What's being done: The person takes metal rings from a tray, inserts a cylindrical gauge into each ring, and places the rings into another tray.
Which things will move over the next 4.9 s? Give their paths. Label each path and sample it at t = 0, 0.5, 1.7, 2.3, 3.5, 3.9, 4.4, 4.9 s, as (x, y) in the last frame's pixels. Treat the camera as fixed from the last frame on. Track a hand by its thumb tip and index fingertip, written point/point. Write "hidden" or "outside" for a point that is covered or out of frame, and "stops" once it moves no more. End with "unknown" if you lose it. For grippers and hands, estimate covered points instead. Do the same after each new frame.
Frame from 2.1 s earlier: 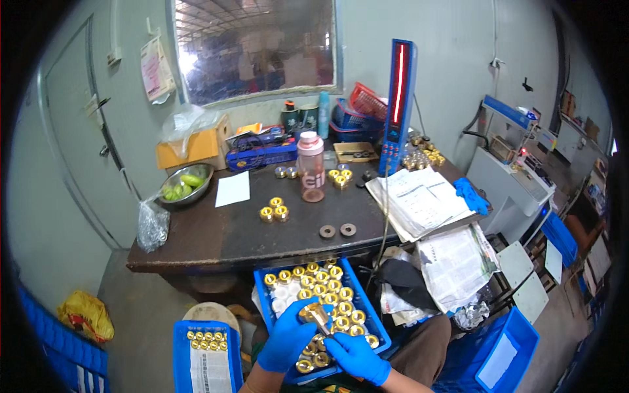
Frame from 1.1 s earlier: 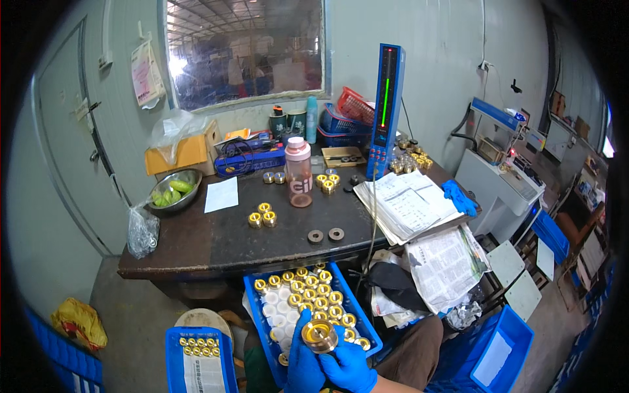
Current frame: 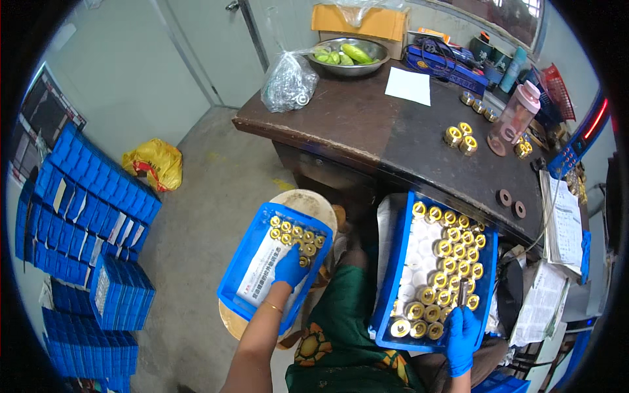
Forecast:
cylindrical metal gauge: (463, 294) (462, 300) (457, 304) (470, 324) (455, 306) (458, 307) (451, 320) (462, 301)
brass ring: (420, 209) (420, 209) (480, 301) (466, 314) (294, 257) hidden hidden hidden
brass ring: (434, 214) (434, 214) (434, 214) (434, 214) (434, 214) (434, 214) (453, 244) (477, 289)
left hand: (306, 264)/(297, 246) (313, 246)/(314, 229) (468, 314)/(482, 284) (461, 310)/(464, 288) (296, 259)/(288, 237) (320, 242)/(316, 222) (428, 217)/(427, 217) (470, 304)/(484, 277)
right hand: (452, 312)/(449, 323) (452, 316)/(450, 326) (445, 322)/(448, 320) (455, 342)/(457, 343) (447, 324)/(446, 332) (450, 324)/(448, 332) (443, 340)/(439, 342) (451, 324)/(444, 322)

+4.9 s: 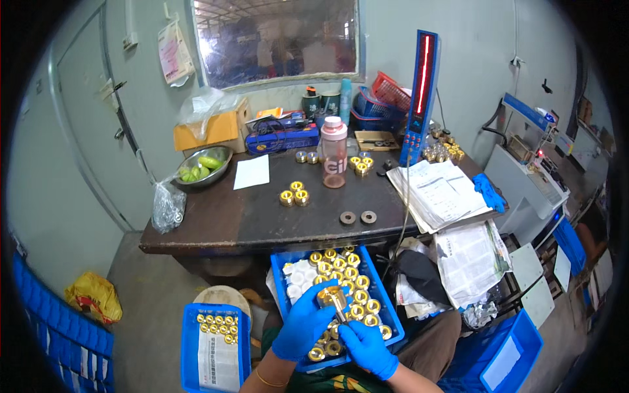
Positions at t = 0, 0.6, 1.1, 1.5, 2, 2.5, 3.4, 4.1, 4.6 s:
cylindrical metal gauge: (341, 311) (336, 322) (344, 326) (316, 319) (344, 313) (349, 318) (340, 312) (340, 322) (350, 322)
brass ring: (331, 298) (330, 316) (344, 323) (299, 307) (214, 342) hidden hidden hidden hidden
brass ring: (316, 257) (316, 257) (316, 257) (316, 257) (316, 257) (316, 257) (332, 295) (333, 315) (348, 320)
left hand: (334, 311)/(336, 287) (341, 325)/(343, 304) (347, 341)/(341, 317) (306, 319)/(301, 303) (223, 342)/(214, 342) (223, 319)/(204, 314) (337, 304)/(340, 285) (343, 316)/(348, 300) (347, 334)/(345, 315)
right hand: (341, 332)/(339, 334) (331, 343)/(336, 337) (343, 346)/(350, 347) (324, 341)/(326, 339) (346, 328)/(350, 337) (351, 333)/(358, 340) (340, 333)/(341, 332) (339, 339)/(345, 341) (345, 343)/(352, 344)

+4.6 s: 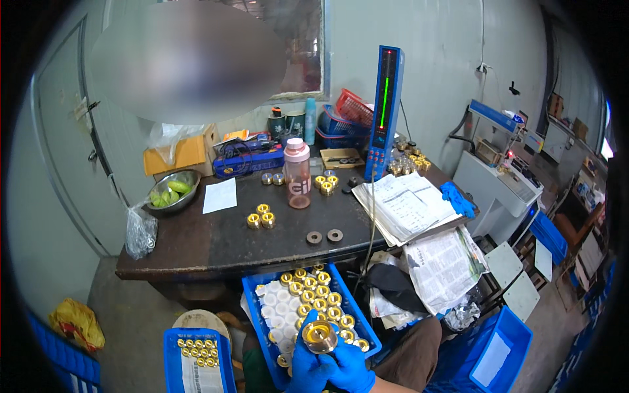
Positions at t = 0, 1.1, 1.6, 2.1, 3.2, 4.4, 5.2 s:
cylindrical metal gauge: (321, 339) (335, 330) (325, 341) (310, 337) (318, 337) (301, 338) (314, 338)
brass ring: (319, 337) (196, 364) hidden hidden hidden (180, 360) (180, 360)
brass ring: (296, 288) (296, 288) (299, 294) (302, 302) (314, 334) (178, 365) hidden
left hand: (320, 350)/(317, 332) (197, 360)/(195, 365) (285, 304)/(283, 288) (301, 308)/(294, 289) (306, 338)/(306, 319) (178, 362)/(176, 363) (193, 336)/(179, 332)
right hand: (319, 359)/(326, 360) (338, 345)/(345, 353) (327, 357)/(332, 362) (319, 354)/(325, 357) (314, 355)/(319, 354) (308, 351)/(317, 355) (319, 351)/(327, 354)

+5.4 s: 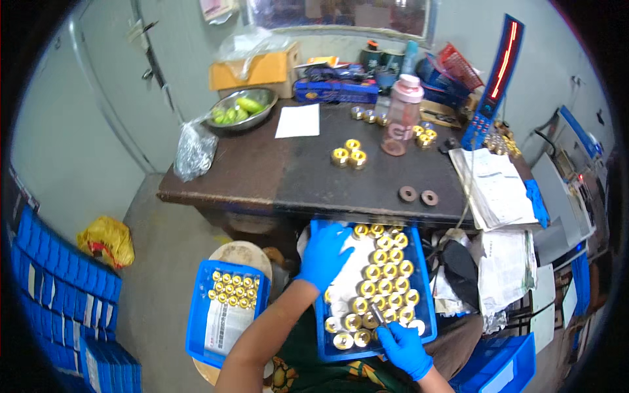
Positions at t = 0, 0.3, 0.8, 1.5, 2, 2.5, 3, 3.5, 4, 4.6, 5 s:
cylindrical metal gauge: (377, 315) (385, 321) (392, 298) (385, 327) (387, 334) (385, 328) (373, 314) (388, 307) (361, 328) (378, 308) (383, 308)
brass ring: (361, 231) (370, 246) (395, 286) (386, 319) (384, 326) (379, 321) (251, 289) (254, 313) stops
brass ring: hidden hidden hidden hidden hidden hidden hidden hidden hidden (377, 282) (378, 297)
left hand: (350, 250)/(346, 232) (364, 241)/(356, 235) (388, 300)/(397, 275) (383, 329)/(400, 301) (390, 327)/(396, 304) (367, 313)/(364, 291) (260, 298)/(247, 283) (260, 315)/(241, 298) (363, 282)/(364, 268) (377, 294)/(380, 268) (383, 311)/(383, 274)
right hand: (379, 333)/(382, 336) (385, 340)/(385, 342) (387, 322)/(385, 320) (381, 338)/(375, 345) (382, 351)/(381, 353) (380, 351)/(383, 353) (371, 333)/(374, 337) (388, 326)/(387, 334) (364, 346)/(368, 350) (378, 326)/(374, 329) (377, 330)/(384, 326)

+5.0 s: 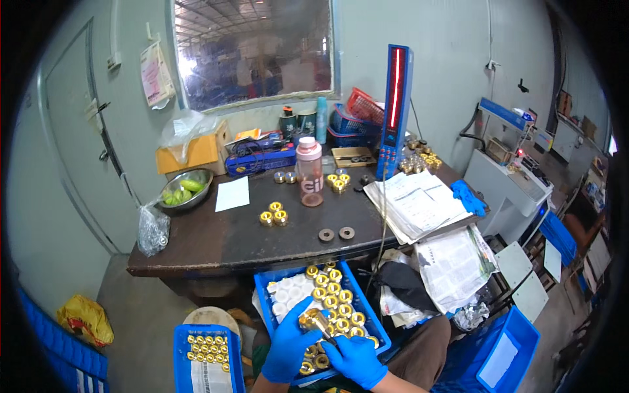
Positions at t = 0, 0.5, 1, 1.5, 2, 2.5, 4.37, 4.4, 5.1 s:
cylindrical metal gauge: (325, 329) (322, 342) (324, 340) (287, 350) (335, 340) (340, 339) (330, 331) (330, 331) (312, 348)
brass ring: (313, 319) (315, 337) (323, 335) (263, 331) (217, 368) hidden (216, 365) stops
brass ring: hidden hidden hidden hidden hidden hidden (328, 327) (328, 327) (258, 323)
left hand: (319, 329)/(312, 301) (327, 338)/(330, 320) (335, 346)/(319, 316) (273, 339)/(264, 324) (221, 372)/(205, 356) (223, 359)/(202, 342) (324, 343)/(316, 327) (323, 346)/(312, 329) (269, 332)/(252, 319)
right hand: (325, 348)/(332, 344) (321, 358)/(326, 356) (323, 356)/(332, 358) (302, 369)/(303, 361) (339, 353)/(343, 358) (343, 354)/(347, 358) (326, 350)/(328, 349) (327, 350)/(329, 349) (318, 358)/(324, 359)

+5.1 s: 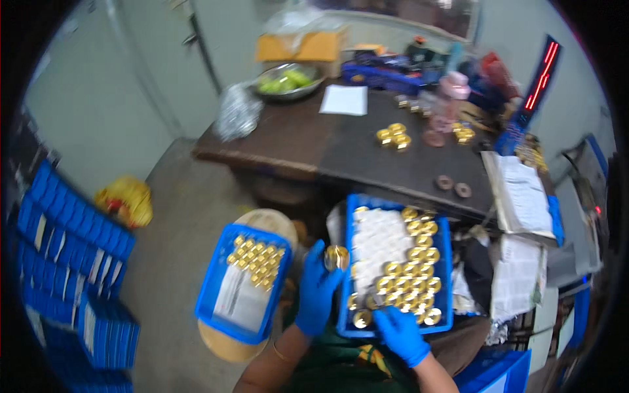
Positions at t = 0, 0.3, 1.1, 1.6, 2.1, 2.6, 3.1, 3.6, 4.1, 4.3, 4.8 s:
cylindrical metal gauge: (374, 303) (406, 291) (400, 299) (401, 292) (404, 290) (412, 301) (423, 304) (394, 297) (413, 296) (419, 296) (414, 311)
brass ring: (336, 258) (233, 281) (241, 280) stops
brass ring: (414, 227) (414, 227) (414, 227) (417, 245) (420, 283) (425, 298) (440, 307) (295, 252) (230, 273) (232, 274) (243, 281)
left hand: (336, 270)/(321, 248) (240, 278)/(229, 277) (388, 245)/(393, 222) (407, 254)/(411, 243) (418, 293)/(419, 260) (411, 299)/(415, 277) (406, 317)/(407, 291) (303, 262)/(295, 248) (236, 271)/(231, 275) (239, 258)/(225, 253) (404, 229)/(396, 218)
right hand: (378, 317)/(380, 319) (403, 310)/(402, 319) (396, 318)/(393, 327) (401, 312)/(396, 317) (396, 310)/(403, 307) (401, 322)/(403, 322) (414, 326)/(415, 331) (388, 317)/(390, 317) (409, 313)/(410, 325) (410, 314)/(410, 320) (408, 330)/(407, 336)

